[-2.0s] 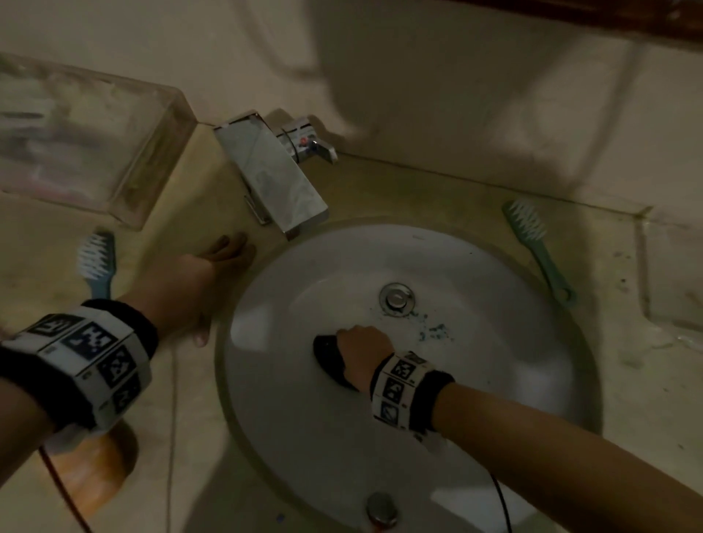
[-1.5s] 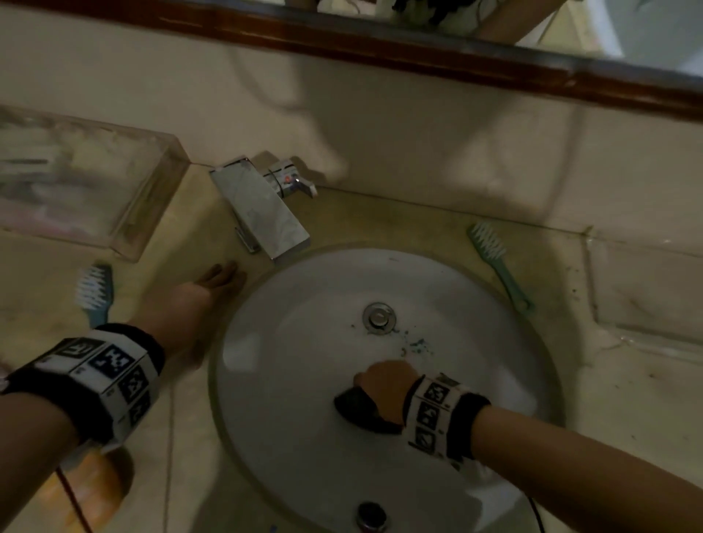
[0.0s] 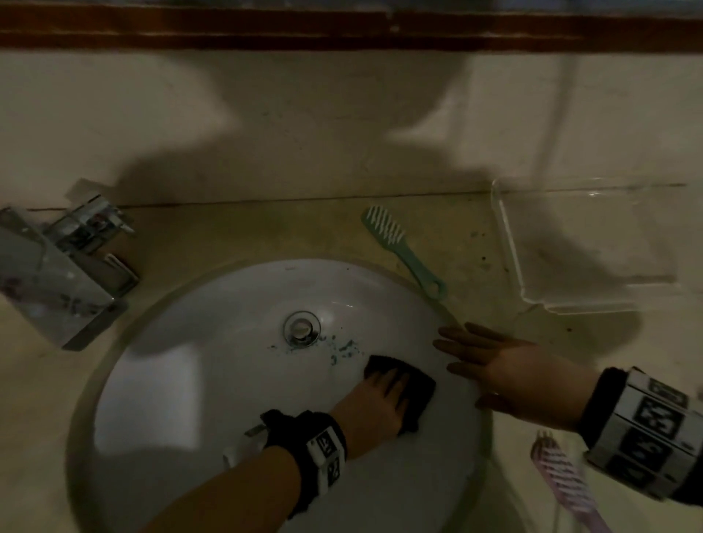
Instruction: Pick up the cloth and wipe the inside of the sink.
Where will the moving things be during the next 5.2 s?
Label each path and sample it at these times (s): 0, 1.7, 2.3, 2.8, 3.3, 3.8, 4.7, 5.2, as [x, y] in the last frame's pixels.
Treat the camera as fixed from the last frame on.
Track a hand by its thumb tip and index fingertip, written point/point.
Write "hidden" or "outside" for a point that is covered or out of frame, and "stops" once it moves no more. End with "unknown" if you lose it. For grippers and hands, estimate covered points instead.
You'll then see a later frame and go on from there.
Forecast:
black cloth: [404, 387] [331, 425] [273, 404] [274, 437] [326, 353] [404, 373] [325, 317] [307, 313]
left hand: [391, 413]/[385, 415] [321, 443]/[305, 447] [273, 389]/[263, 398] [284, 413]/[275, 411] [333, 353]/[332, 343] [383, 419]/[378, 402] [310, 316]/[309, 316] [285, 308]/[299, 296]
right hand: [513, 464]/[478, 403] [509, 456]/[476, 400] [459, 400]/[431, 359] [507, 458]/[474, 402] [495, 444]/[465, 392] [489, 434]/[458, 388] [492, 435]/[463, 389] [460, 398]/[432, 361]

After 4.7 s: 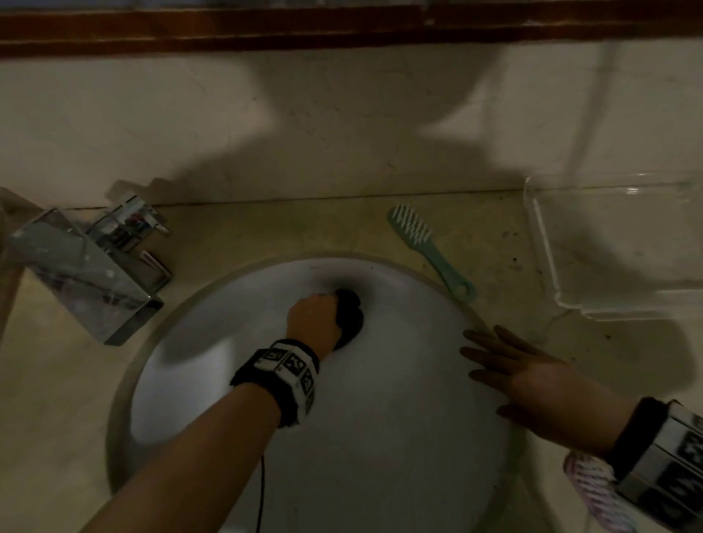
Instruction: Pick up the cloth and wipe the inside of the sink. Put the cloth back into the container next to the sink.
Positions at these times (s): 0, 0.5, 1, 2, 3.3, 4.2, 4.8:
black cloth: [348, 315] [331, 312] [388, 363] outside [631, 244] [602, 263] [603, 267]
left hand: [333, 315]/[332, 315] [310, 307]/[324, 295] [341, 390]/[353, 372] outside [666, 250]/[628, 194] [600, 280]/[580, 236] [566, 451]/[561, 402]
right hand: [521, 443]/[489, 395] [487, 404]/[458, 364] [442, 315]/[396, 339] outside [638, 236]/[640, 190] [614, 276]/[583, 231] outside

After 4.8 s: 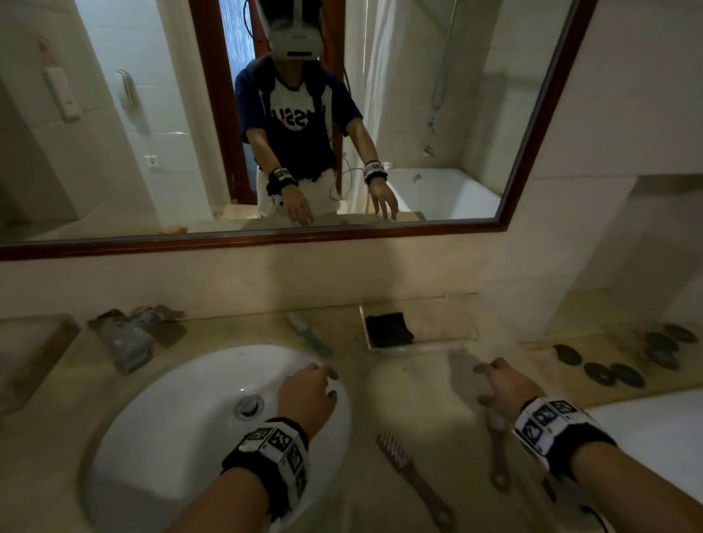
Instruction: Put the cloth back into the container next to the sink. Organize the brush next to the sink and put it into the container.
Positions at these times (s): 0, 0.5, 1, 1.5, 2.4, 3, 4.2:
pink scrub brush: [414, 476] [414, 476] [407, 446] [429, 443] [405, 295] [411, 313] [408, 314]
pink scrub brush: [498, 445] [498, 445] [493, 423] [471, 423] [448, 294] [431, 306] [422, 306]
left hand: [334, 382]/[338, 367] [401, 459]/[373, 461] [430, 458]/[399, 427] [445, 433]/[416, 443] [407, 298]/[408, 301] [403, 305]/[397, 308] [374, 301]/[368, 301]
right hand: [478, 393]/[475, 366] [489, 453]/[501, 444] [500, 438]/[501, 402] [473, 418]/[477, 429] [446, 305]/[456, 304] [427, 316]/[441, 313] [418, 293]/[424, 304]

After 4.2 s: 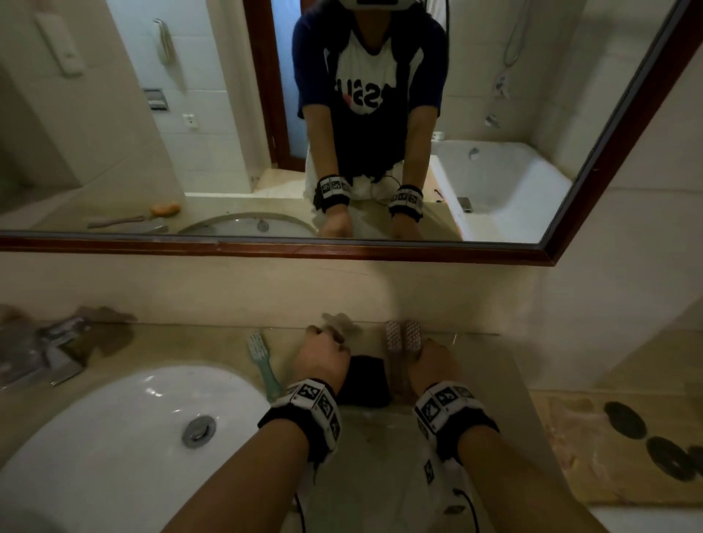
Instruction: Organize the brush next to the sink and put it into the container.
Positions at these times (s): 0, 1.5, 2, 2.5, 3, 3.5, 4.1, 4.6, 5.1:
blue scrub brush: hidden outside outside outside outside [238, 375] [452, 339] [455, 351] [453, 352]
pink scrub brush: hidden outside outside outside outside [161, 406] [398, 334] [427, 351] [434, 353]
left hand: [343, 343]/[339, 339] outside outside outside outside [180, 409]/[176, 403] [387, 331]/[382, 336] [417, 356]/[417, 361] [420, 355]/[421, 357]
right hand: [406, 340]/[415, 353] outside outside outside outside [235, 404]/[248, 403] [448, 360]/[455, 358] [457, 368]/[457, 370] [449, 363]/[452, 365]

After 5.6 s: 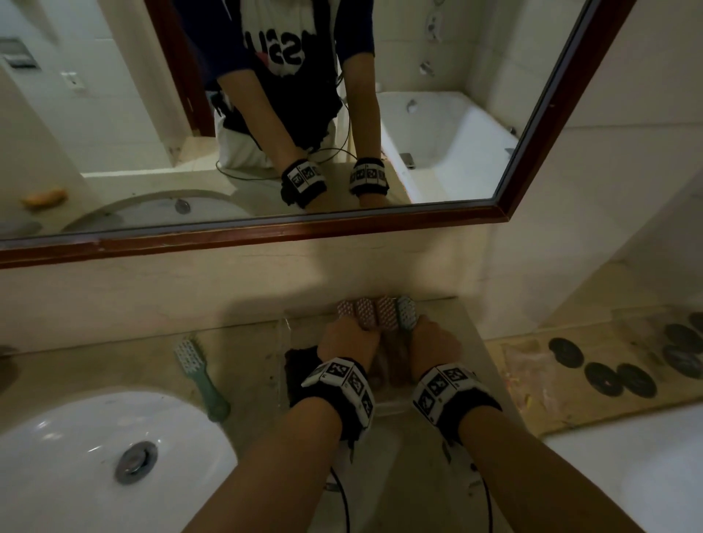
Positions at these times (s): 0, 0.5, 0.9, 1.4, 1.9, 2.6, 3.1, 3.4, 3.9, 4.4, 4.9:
green scrub brush: [202, 379] [202, 379] [202, 379] [202, 379] [202, 379] [202, 379] [188, 384] [193, 397] [358, 343] [382, 360] [386, 365]
orange oval brush: outside outside outside outside outside [19, 483] [29, 464] [32, 450] [241, 336] [328, 326] [324, 329]
left hand: [373, 319]/[363, 331] [248, 366]/[249, 389] outside outside outside [43, 491]/[16, 452] [48, 479]/[31, 438] [55, 465]/[41, 411] [244, 356]/[249, 303] [321, 331]/[335, 301] [319, 329]/[327, 302]
right hand: [419, 331]/[420, 324] [316, 364]/[326, 338] [63, 514]/[86, 504] outside outside [188, 386]/[206, 367] [188, 389]/[207, 380] [193, 402]/[212, 375] [353, 361]/[367, 320] [390, 361]/[384, 330] [385, 375]/[381, 337]

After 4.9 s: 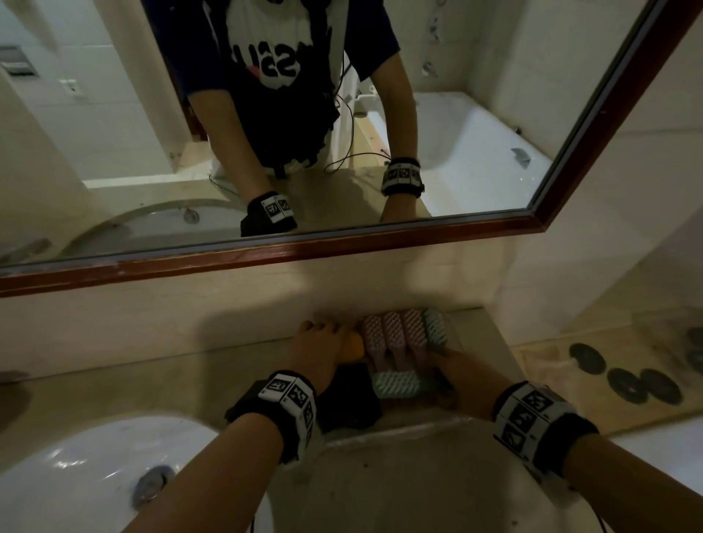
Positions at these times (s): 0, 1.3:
green scrub brush: [417, 385] [411, 404]
left hand: [343, 346]/[350, 316] [320, 347]/[332, 314]
right hand: [418, 396]/[410, 354] [428, 402]/[417, 383]

